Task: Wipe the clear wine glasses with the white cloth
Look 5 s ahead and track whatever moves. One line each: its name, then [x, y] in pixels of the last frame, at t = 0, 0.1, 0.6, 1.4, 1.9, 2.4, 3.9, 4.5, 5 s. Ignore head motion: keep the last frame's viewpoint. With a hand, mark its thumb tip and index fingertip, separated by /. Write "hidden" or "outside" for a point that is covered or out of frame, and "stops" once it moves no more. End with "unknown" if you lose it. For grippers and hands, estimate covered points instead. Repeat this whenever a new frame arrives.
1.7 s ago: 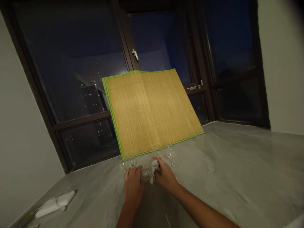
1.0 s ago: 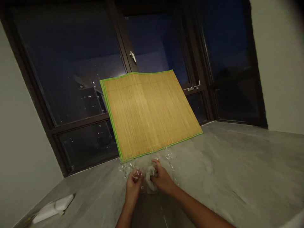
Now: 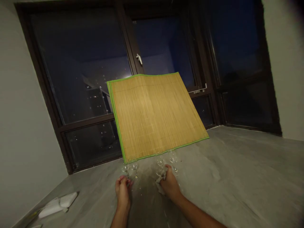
white cloth: [161, 183] [161, 184] [171, 176] [191, 182] [188, 184] [188, 186] [167, 199] [185, 179] [159, 203]
clear wine glass: [163, 171] [163, 172] [172, 166] [185, 169] [182, 170] [178, 170] [153, 177] [162, 168] [165, 169]
clear wine glass: [135, 167] [135, 167] [135, 167] [135, 167] [135, 167] [135, 167] [135, 167] [135, 167] [139, 172]
left hand: [126, 177]/[124, 175] [125, 178]/[122, 175] [134, 178]/[132, 172] [136, 177]/[134, 170] [136, 177]/[133, 170] [135, 176]/[133, 171] [161, 178]/[153, 170] [168, 174]/[157, 164] unknown
right hand: [162, 181]/[164, 166] [165, 180]/[167, 164] [173, 174]/[179, 162] [196, 173]/[194, 166] [186, 180]/[184, 179] [182, 179]/[183, 180] [162, 190]/[161, 188] [184, 172]/[182, 168] [159, 192]/[157, 183]

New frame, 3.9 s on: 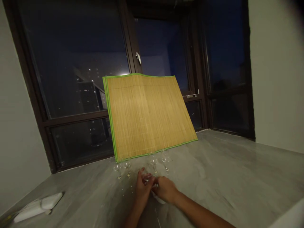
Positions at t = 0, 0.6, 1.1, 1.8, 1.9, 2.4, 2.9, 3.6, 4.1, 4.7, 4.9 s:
white cloth: [158, 196] [177, 177] [151, 201] [151, 193] [148, 193] [153, 187] [148, 179] [144, 183] [144, 185] [148, 178] [145, 186]
clear wine glass: [146, 176] [155, 167] [158, 168] stops
clear wine glass: [128, 165] [128, 165] [131, 171] [137, 179] [137, 183] [146, 182] [140, 180] [141, 181] [141, 183] [126, 172] [136, 173]
left hand: [154, 177]/[146, 169] [160, 173]/[150, 164] unknown
right hand: [154, 188]/[153, 186] [175, 171]/[174, 167] [151, 190]/[149, 181] [154, 191]/[148, 175] [153, 192]/[147, 174] [157, 179]/[154, 167] [151, 187]/[151, 168] [149, 188]/[147, 169] [144, 196]/[146, 168] [149, 183]/[151, 165] [145, 189]/[149, 166]

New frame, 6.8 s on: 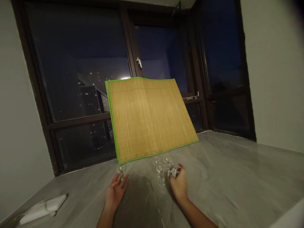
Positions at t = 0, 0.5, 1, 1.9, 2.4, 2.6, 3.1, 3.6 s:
white cloth: [173, 172] [159, 182] [152, 184] [153, 187] [155, 186] [154, 183] [152, 184] [150, 183]
clear wine glass: [121, 170] [123, 170] [142, 177] [145, 178] [147, 181] [147, 182] stops
left hand: [120, 181]/[118, 174] [124, 179]/[122, 175] [138, 183]/[138, 177] [135, 182]/[139, 175] [148, 187]/[146, 175] [149, 189]/[144, 176] [147, 187]/[142, 179] [147, 183]/[143, 181]
right hand: [172, 172]/[178, 163] [160, 185]/[158, 168] [156, 194]/[150, 173] [154, 191]/[153, 169] [157, 188]/[155, 168] [156, 186]/[156, 168] [154, 187]/[153, 171] [157, 192]/[150, 172]

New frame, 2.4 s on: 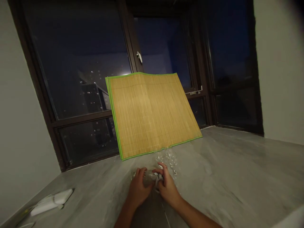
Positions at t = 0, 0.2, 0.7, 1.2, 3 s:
white cloth: [158, 181] [157, 179] [155, 179] [153, 178] [185, 158]
clear wine glass: [150, 177] [150, 177] [148, 177] [147, 177] [158, 172]
left hand: [151, 182]/[149, 171] [152, 184]/[147, 172] [150, 182]/[145, 175] [150, 178]/[146, 176] [159, 174]/[163, 180]
right hand: [160, 183]/[158, 164] [160, 181]/[159, 164] [157, 182]/[155, 167] [160, 188]/[152, 168] [178, 158]/[181, 150]

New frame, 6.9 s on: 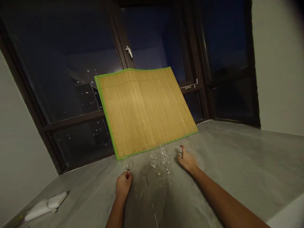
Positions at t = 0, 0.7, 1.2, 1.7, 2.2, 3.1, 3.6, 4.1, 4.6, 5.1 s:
white cloth: [180, 155] [184, 153] [188, 154] [190, 154] stops
clear wine glass: [155, 163] [155, 163] [154, 163] [146, 167] [128, 171] stops
clear wine glass: [165, 160] [165, 160] [165, 160] [165, 160] [165, 160] [165, 160] [165, 160] [165, 160] [167, 160] [156, 179]
clear wine glass: [152, 156] [152, 156] [152, 156] [152, 156] [152, 156] [147, 159] [137, 163] stops
clear wine glass: [163, 153] [163, 153] [163, 153] [163, 153] [163, 153] [163, 153] [163, 153] [163, 153] [163, 154] [150, 170]
left hand: [130, 174]/[131, 180] [147, 175]/[148, 172] [164, 186]/[163, 173] [154, 185]/[155, 180] [133, 195]/[132, 181] [153, 172]/[151, 167] [147, 176]/[145, 170] [165, 177]/[162, 165] [172, 167]/[168, 161] [160, 188]/[157, 175]
right hand: [180, 155]/[181, 146] [183, 156]/[183, 144] [182, 159]/[181, 150] [183, 162]/[179, 149] stops

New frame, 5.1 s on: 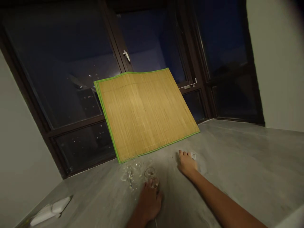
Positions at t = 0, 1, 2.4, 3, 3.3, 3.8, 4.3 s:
white cloth: [193, 156] [173, 161] [169, 163] [158, 170] [169, 157] [163, 163] [165, 165]
clear wine glass: [153, 184] [139, 184] [148, 177] [160, 178] [163, 172] [158, 170] [161, 171]
clear wine glass: [150, 173] [138, 175] stops
left hand: [161, 191]/[158, 178] [146, 193]/[145, 180] [150, 191]/[152, 194] [154, 182]/[157, 178] [154, 183]/[158, 178] [150, 182]/[153, 175] [153, 184]/[157, 179]
right hand: [183, 164]/[179, 152] [176, 162]/[174, 150] [173, 168]/[169, 153] [162, 172]/[159, 153] [171, 160]/[170, 147] [166, 161]/[163, 152] [169, 166]/[162, 155]

